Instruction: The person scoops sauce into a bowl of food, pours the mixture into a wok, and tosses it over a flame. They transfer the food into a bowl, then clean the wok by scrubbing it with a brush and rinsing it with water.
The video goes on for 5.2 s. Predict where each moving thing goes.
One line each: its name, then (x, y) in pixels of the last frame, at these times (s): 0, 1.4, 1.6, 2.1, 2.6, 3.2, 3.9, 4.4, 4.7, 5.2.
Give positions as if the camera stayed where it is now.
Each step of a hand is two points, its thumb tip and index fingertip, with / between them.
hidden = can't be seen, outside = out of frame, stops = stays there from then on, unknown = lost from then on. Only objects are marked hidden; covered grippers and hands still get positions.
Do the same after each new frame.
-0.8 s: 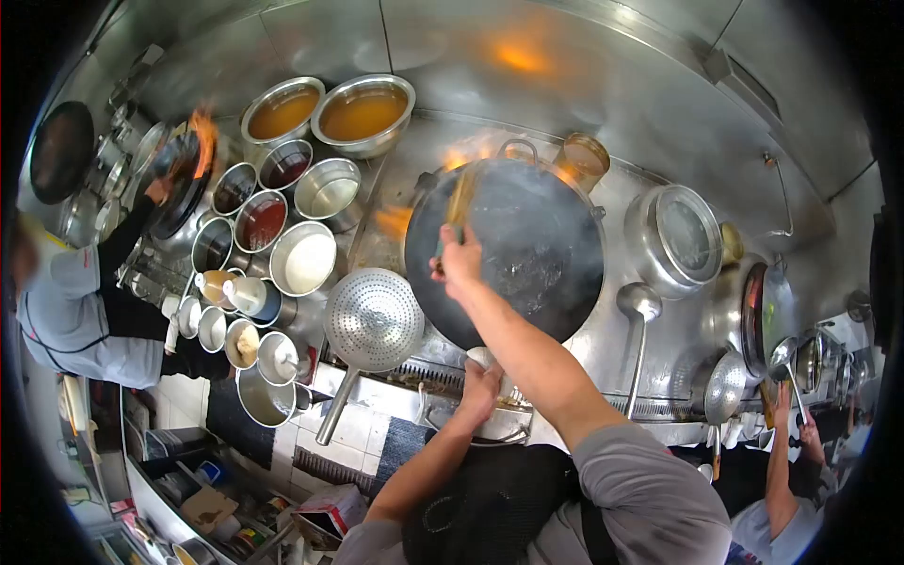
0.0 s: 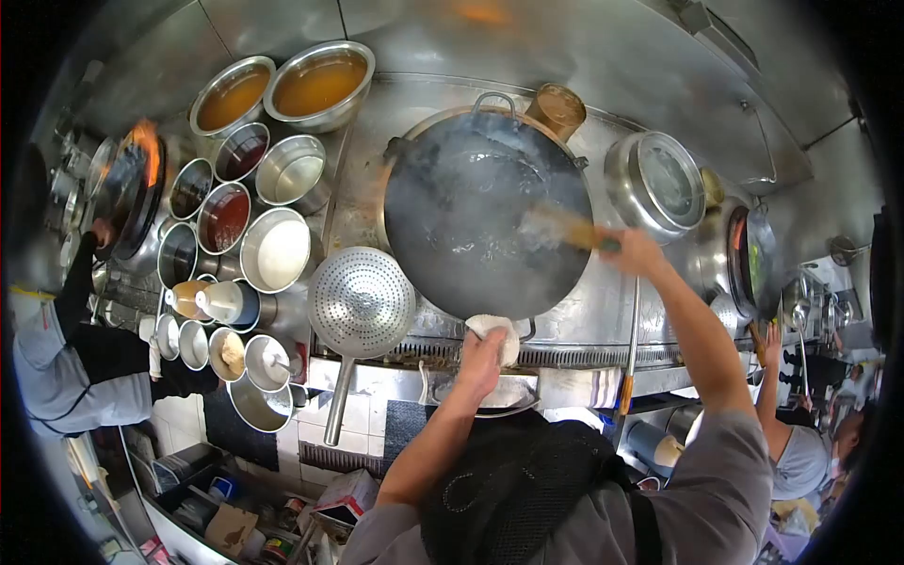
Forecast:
large black wok: (487, 216) (493, 219) (496, 216) (494, 214) (496, 216) (490, 216) (498, 218) (507, 236) (534, 231) (611, 238)
bamboo wok brush: (572, 230) (524, 185) (457, 233) (483, 175) (572, 196) (537, 188) (626, 247) (631, 363) (602, 316) (669, 332)
white folded cloth: (494, 335) (495, 339) (496, 338) (497, 338) (496, 337) (499, 339) (491, 330) (491, 355) (507, 358) (527, 357)
left hand: (501, 325)/(502, 315) (501, 327)/(499, 319) (502, 325)/(501, 318) (503, 328)/(502, 319) (501, 326)/(499, 320) (504, 327)/(500, 319) (505, 312)/(502, 309) (504, 340)/(495, 332) (521, 348)/(497, 336) (534, 355)/(518, 332)
right hand: (592, 256)/(585, 227) (534, 220)/(539, 192) (475, 268)/(478, 240) (490, 211)/(505, 187) (590, 219)/(577, 194) (554, 221)/(552, 191) (627, 300)/(639, 273) (624, 404)/(642, 374) (618, 339)/(598, 311) (685, 342)/(652, 307)

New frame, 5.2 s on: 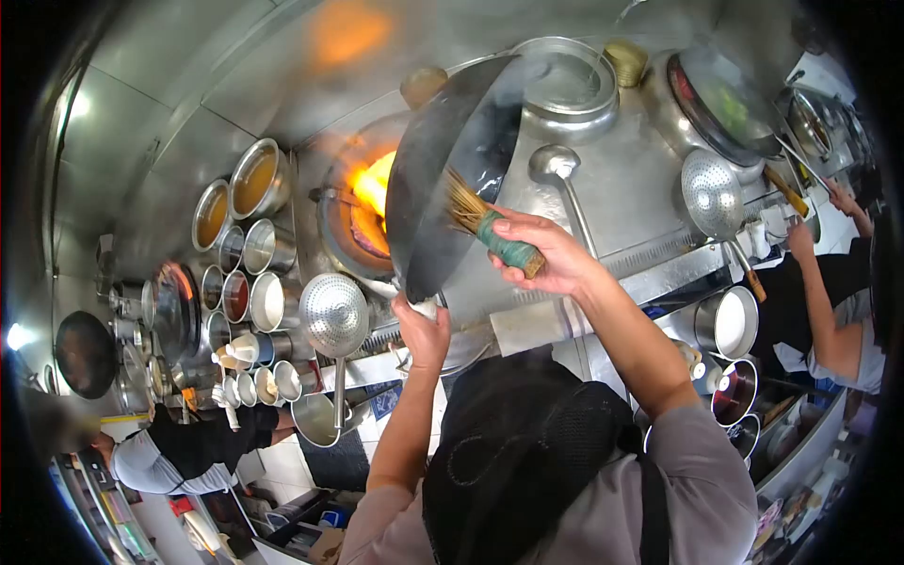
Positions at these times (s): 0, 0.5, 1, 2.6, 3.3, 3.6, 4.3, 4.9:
large black wok: (452, 172) (393, 186) (379, 212) (385, 207) (375, 209) stops
bamboo wok brush: (490, 226) (490, 159) (558, 293) (353, 215) (383, 83) (377, 260) (376, 143) (563, 130)
white folded cloth: (422, 307) (398, 299) (406, 300) (432, 300) (422, 301) (426, 300) (421, 300) (381, 348)
left hand: (433, 303)/(396, 288) (406, 291)/(383, 282) (408, 286)/(406, 282) (426, 289)/(417, 286) (422, 289)/(417, 287) (424, 293)/(419, 291) (412, 282)/(414, 287) (376, 336)/(376, 330)
right hand: (492, 227)/(475, 212) (523, 194)/(514, 157) (570, 333)/(583, 288) (358, 244)/(361, 210) (398, 122)/(402, 84) (407, 254)/(391, 236) (383, 171)/(392, 139) (524, 190)/(562, 166)

